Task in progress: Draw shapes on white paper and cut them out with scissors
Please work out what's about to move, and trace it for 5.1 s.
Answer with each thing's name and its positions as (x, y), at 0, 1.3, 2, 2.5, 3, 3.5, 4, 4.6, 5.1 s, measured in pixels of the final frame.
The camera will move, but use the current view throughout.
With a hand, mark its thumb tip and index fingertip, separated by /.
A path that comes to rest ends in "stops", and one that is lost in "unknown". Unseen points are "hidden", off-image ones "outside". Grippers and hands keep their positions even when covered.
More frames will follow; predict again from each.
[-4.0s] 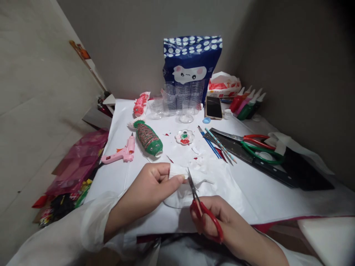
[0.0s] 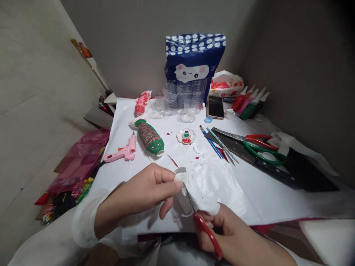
small red-handled scissors: (199, 219) (205, 219) (207, 226) (207, 231) (205, 230) (205, 236) (194, 205) (195, 215) (195, 216)
small white paper cutout: (183, 184) (184, 190) (185, 197) (187, 201) (186, 199) (184, 204) (182, 177) (182, 184) (181, 187)
left hand: (185, 185)/(166, 210) (185, 189)/(168, 214) (186, 190)/(168, 218) (184, 198)/(166, 220) (184, 195)/(162, 213) (181, 205)/(155, 220) (183, 175)/(162, 199) (184, 182)/(171, 191) (182, 183)/(174, 192)
right hand: (191, 244)/(214, 243) (200, 246)/(222, 239) (199, 244)/(226, 243) outside/(230, 243) outside/(224, 243) outside/(225, 254) (182, 219)/(203, 225) (189, 231)/(202, 243) (188, 238)/(211, 240)

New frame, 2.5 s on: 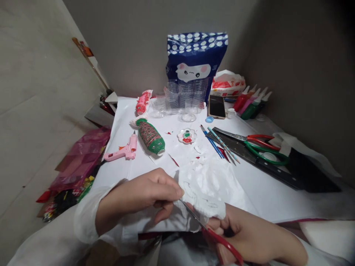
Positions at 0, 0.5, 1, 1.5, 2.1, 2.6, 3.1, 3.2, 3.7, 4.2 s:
small red-handled scissors: (207, 231) (206, 229) (206, 235) (195, 205) (196, 214) (196, 215) (197, 214) (197, 214) (201, 214) (205, 219)
small white paper cutout: (187, 200) (187, 198) (185, 203) (183, 176) (183, 183) (182, 186) (183, 188) (183, 188) (183, 190) (183, 196)
left hand: (185, 197)/(167, 219) (184, 194)/(163, 211) (182, 204)/(156, 219) (184, 175)/(163, 198) (185, 182)/(172, 190) (183, 183)/(175, 191) (185, 184)/(175, 193) (185, 186)/(175, 193) (185, 188)/(174, 195) (186, 192)/(172, 196)
right hand: outside/(231, 242) (211, 265)/(224, 242) outside/(226, 253) (183, 218)/(203, 224) (190, 230)/(202, 242) (188, 237)/(211, 239) (192, 241)/(210, 234) (193, 242)/(208, 237) (195, 242)/(216, 239) (200, 240)/(226, 241)

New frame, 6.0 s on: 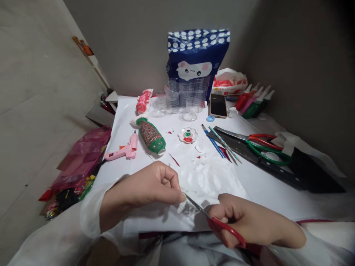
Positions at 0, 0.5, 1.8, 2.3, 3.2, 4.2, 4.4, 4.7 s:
small red-handled scissors: (213, 221) (213, 221) (203, 186) (202, 188) (198, 208) (196, 202) stops
small white paper cutout: (183, 200) (182, 202) (188, 190) (186, 197) (179, 182) (178, 177) stops
left hand: (188, 203)/(175, 201) (187, 203)/(177, 201) (193, 194)/(185, 197) (192, 199)/(184, 202) (187, 182)/(179, 186) (186, 177)/(179, 182) stops
right hand: (216, 255)/(236, 241) (215, 249)/(234, 243) (185, 198)/(202, 205) (188, 207)/(208, 207) (192, 232)/(211, 232) (188, 214)/(206, 220) stops

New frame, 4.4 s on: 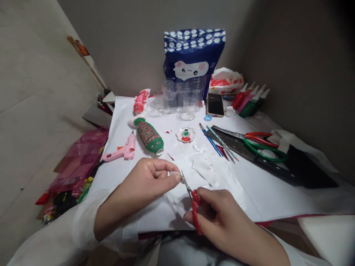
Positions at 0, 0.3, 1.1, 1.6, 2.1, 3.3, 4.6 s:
small red-handled scissors: (194, 200) (194, 201) (195, 199) (197, 205) (198, 206) (200, 205) (198, 203)
left hand: (183, 177)/(177, 181) (182, 176)/(179, 180) (183, 176)/(180, 179) (185, 177)/(180, 182) (184, 177)/(178, 182) (185, 179)/(179, 179) (183, 184)/(182, 188)
right hand: (186, 214)/(204, 219) (185, 214)/(206, 220) (190, 209)/(205, 219) (188, 220)/(211, 225) (189, 222)/(215, 227) (187, 221)/(211, 226) (194, 221)/(211, 225)

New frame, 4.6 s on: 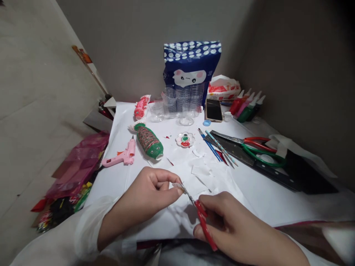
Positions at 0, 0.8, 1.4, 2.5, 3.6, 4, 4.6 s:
small red-handled scissors: (198, 210) (197, 207) (197, 205) (216, 186) (200, 138) (206, 134) (211, 180)
small white paper cutout: (179, 187) (179, 186) (178, 185) (188, 194) (197, 151) stops
white paper sheet with drawn shapes: (192, 187) (192, 187) (192, 187) hidden (184, 179) (183, 178) (192, 193)
left hand: (183, 190)/(182, 194) (182, 189)/(181, 192) (183, 189)/(183, 192) (189, 192)/(179, 198) (183, 193)/(182, 190) (177, 180)/(180, 187) (178, 172)/(175, 190)
right hand: (194, 228)/(211, 232) (197, 223)/(210, 228) (192, 219)/(210, 225) (195, 196)/(197, 183) (197, 141)/(196, 139) (206, 139)/(202, 134) (212, 199)/(208, 181)

